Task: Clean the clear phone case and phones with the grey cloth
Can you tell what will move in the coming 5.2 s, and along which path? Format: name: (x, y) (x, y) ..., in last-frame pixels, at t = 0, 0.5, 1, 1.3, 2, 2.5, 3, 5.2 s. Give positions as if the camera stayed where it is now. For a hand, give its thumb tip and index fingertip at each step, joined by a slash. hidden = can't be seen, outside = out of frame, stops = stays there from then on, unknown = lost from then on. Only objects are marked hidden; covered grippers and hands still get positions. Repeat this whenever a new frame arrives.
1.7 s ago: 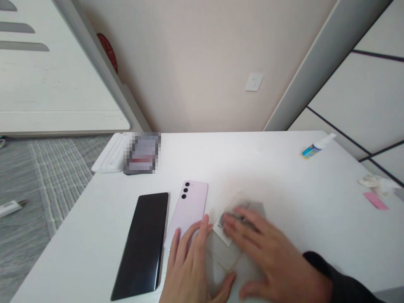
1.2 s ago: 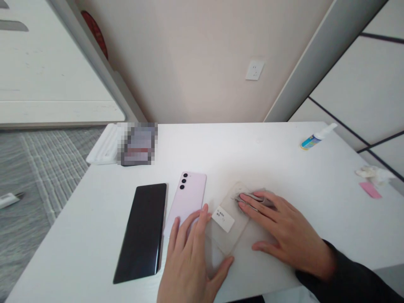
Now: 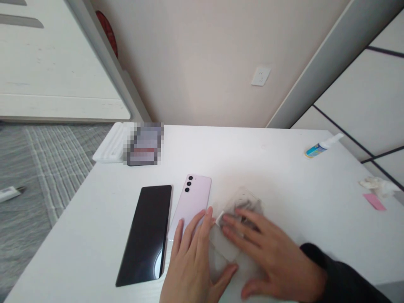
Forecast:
grey cleaning cloth: (245, 214) (252, 196) (260, 186) (261, 184) (230, 234) (248, 206) (264, 197) (264, 215)
clear phone case: (234, 222) (234, 226) (234, 223) (235, 223) (239, 214) (234, 227) (234, 223) hidden
left hand: (222, 257)/(215, 221) (224, 259)/(215, 220) (222, 253)/(210, 218) (224, 252)/(211, 214) (219, 256)/(214, 221) stops
right hand: (241, 286)/(227, 224) (244, 269)/(231, 215) (245, 262)/(232, 212) (244, 258)/(235, 210) (238, 271)/(223, 236) (245, 273)/(233, 221) (255, 274)/(246, 222) (266, 244)/(260, 209)

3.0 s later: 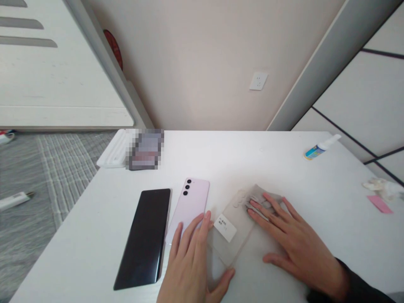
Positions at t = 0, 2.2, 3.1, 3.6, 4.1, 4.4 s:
grey cleaning cloth: (263, 200) (261, 218) (264, 256) (268, 296) (290, 212) (259, 244)
clear phone case: (232, 227) hidden hidden (233, 247) (245, 242) (238, 259)
right hand: (254, 280)/(244, 225) (263, 248)/(256, 212) unknown

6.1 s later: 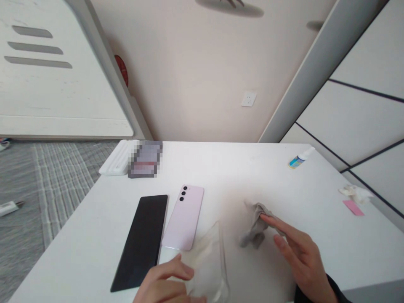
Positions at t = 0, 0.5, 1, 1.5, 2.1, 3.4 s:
grey cleaning cloth: (256, 226) (272, 229) (291, 234) (253, 231) (221, 237) (277, 193)
clear phone case: (219, 255) (215, 255) (230, 247) (232, 239) (230, 231) (226, 232)
lilac phone: (184, 217) (184, 217) (184, 217) (184, 217) (184, 217) (190, 210)

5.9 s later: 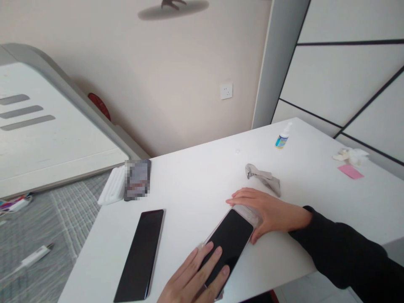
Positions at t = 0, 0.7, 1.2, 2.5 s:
clear phone case: (242, 221) (238, 235) (220, 234) (223, 230)
lilac phone: (225, 249) (235, 232) (222, 241) (223, 228)
left hand: (217, 287)/(231, 268) (226, 280)/(239, 249) (206, 240)/(203, 248) (209, 245)/(209, 218)
right hand: (248, 246)/(226, 204) (247, 246)/(227, 205) (237, 247)/(222, 211) (235, 238)/(222, 204)

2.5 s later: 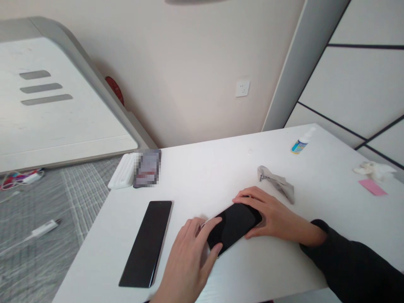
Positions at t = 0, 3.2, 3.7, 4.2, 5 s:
grey cleaning cloth: (277, 183) (276, 176) (276, 178) (229, 230) (230, 240)
clear phone case: (232, 229) (175, 226) stops
lilac phone: (232, 227) (175, 226) stops
large black phone: (147, 243) hidden hidden (219, 205) (219, 205)
right hand: (244, 239)/(233, 203) (266, 174)/(268, 168) (268, 162)/(267, 172) (231, 219)/(239, 228) (237, 200)/(241, 212)

